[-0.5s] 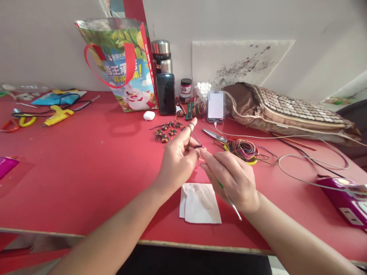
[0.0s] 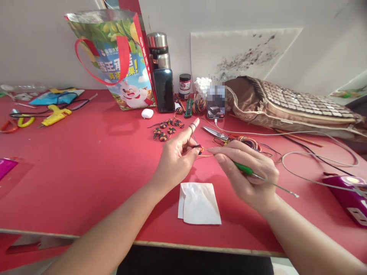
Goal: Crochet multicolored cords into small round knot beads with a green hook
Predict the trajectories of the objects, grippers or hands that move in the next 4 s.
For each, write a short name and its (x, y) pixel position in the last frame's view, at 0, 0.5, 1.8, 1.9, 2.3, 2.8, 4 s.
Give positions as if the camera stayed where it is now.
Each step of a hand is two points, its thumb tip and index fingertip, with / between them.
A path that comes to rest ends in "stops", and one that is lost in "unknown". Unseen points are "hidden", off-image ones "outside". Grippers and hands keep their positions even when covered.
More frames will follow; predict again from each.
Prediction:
green-handled crochet hook: (241, 167) (248, 147) (232, 150) (231, 150) (231, 148) (227, 151) (220, 157)
multicolored cord knot bead in progress: (198, 149) (205, 154) (200, 147) (201, 147) (202, 144) (199, 145) (203, 148)
left hand: (202, 148)/(204, 123) (209, 153)/(213, 148) (208, 142)/(202, 120) (207, 142)/(201, 120) (207, 140)/(200, 119) (203, 141)/(199, 116) (206, 142)/(199, 122)
right hand: (217, 156)/(204, 157) (231, 137)/(224, 146) (218, 146)/(210, 138) (218, 146)/(211, 138) (225, 143)/(214, 135) (222, 142)/(210, 139) (210, 152)/(200, 140)

